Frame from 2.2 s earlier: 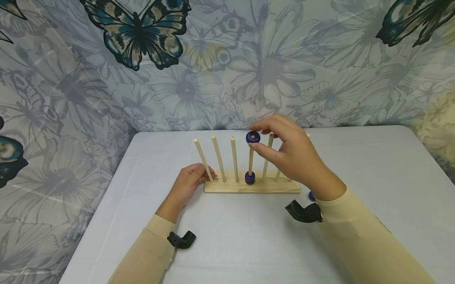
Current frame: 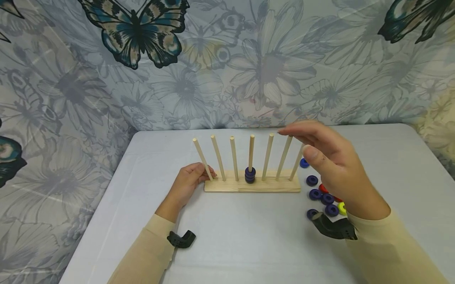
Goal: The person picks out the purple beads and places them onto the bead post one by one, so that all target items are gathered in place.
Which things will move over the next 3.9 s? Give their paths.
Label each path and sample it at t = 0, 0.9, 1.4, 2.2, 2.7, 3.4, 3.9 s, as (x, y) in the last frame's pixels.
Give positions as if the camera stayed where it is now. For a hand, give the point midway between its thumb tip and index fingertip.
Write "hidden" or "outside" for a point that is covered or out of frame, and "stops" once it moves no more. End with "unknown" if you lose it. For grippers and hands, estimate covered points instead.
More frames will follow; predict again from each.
purple ring bead: (312, 181) (312, 181) (312, 181) (312, 181) (312, 178) (314, 174) (316, 170)
right hand: (300, 139) (326, 158) (335, 160) (319, 173) (316, 179) (319, 175) (320, 172)

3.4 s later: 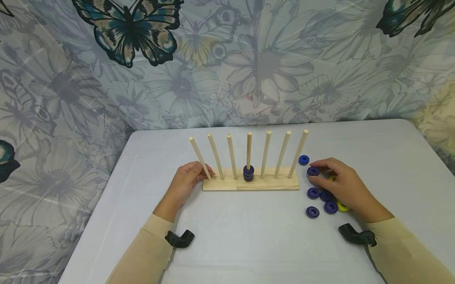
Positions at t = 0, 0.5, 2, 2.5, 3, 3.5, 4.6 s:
purple ring bead: (313, 172) (314, 168) (317, 163) (319, 160) (321, 160) (322, 162) (288, 139)
right hand: (318, 172) (319, 170) (322, 165) (325, 163) (327, 164) (325, 163) (293, 141)

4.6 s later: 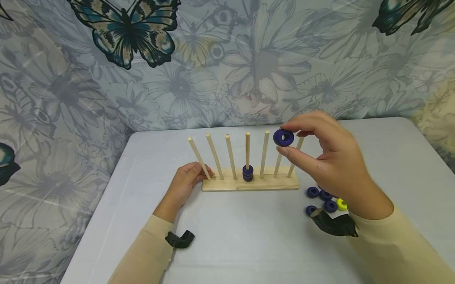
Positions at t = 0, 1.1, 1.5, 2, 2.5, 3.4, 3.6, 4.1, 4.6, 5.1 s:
purple ring bead: (284, 137) (256, 130) (251, 131) (248, 133) (248, 134) (247, 165) stops
right hand: (290, 140) (260, 131) (256, 132) (253, 135) (253, 136) (254, 136) (254, 136) (265, 132) (282, 123) (298, 123)

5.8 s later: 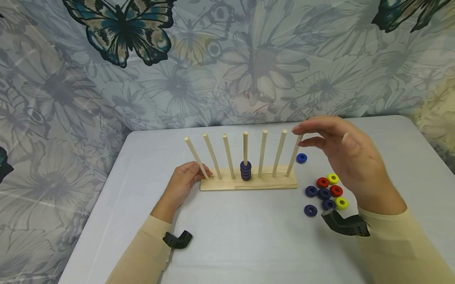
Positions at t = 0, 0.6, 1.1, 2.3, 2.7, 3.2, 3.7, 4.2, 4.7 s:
purple ring bead: (311, 191) (311, 191) (311, 191) (311, 191) (310, 189) (309, 183) (309, 179) (310, 175) (312, 172)
right hand: (328, 130) (336, 143) (335, 154) (315, 181) (315, 184) (315, 183) (313, 181) (314, 176) (317, 173)

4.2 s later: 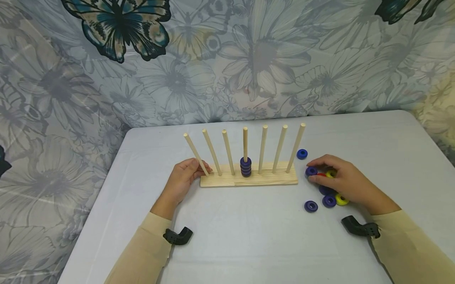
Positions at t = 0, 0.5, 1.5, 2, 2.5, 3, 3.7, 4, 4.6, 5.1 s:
purple ring bead: (311, 171) (313, 168) (317, 162) (318, 160) (321, 158) (322, 158) (320, 160) (318, 161) (313, 151) (301, 142)
right hand: (315, 173) (318, 169) (322, 165) (324, 163) (326, 163) (327, 161) (326, 163) (325, 164) (320, 155) (307, 144)

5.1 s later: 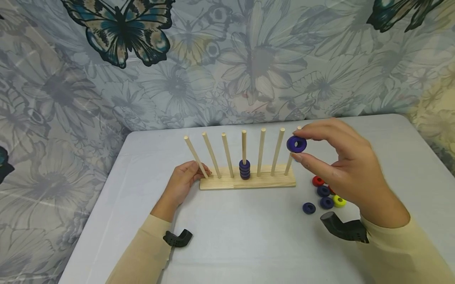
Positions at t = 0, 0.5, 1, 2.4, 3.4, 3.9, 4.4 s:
purple ring bead: (296, 144) (276, 134) (261, 132) (244, 131) (244, 159) stops
right hand: (303, 146) (280, 134) (267, 135) (249, 134) (249, 133) (251, 133) (277, 119)

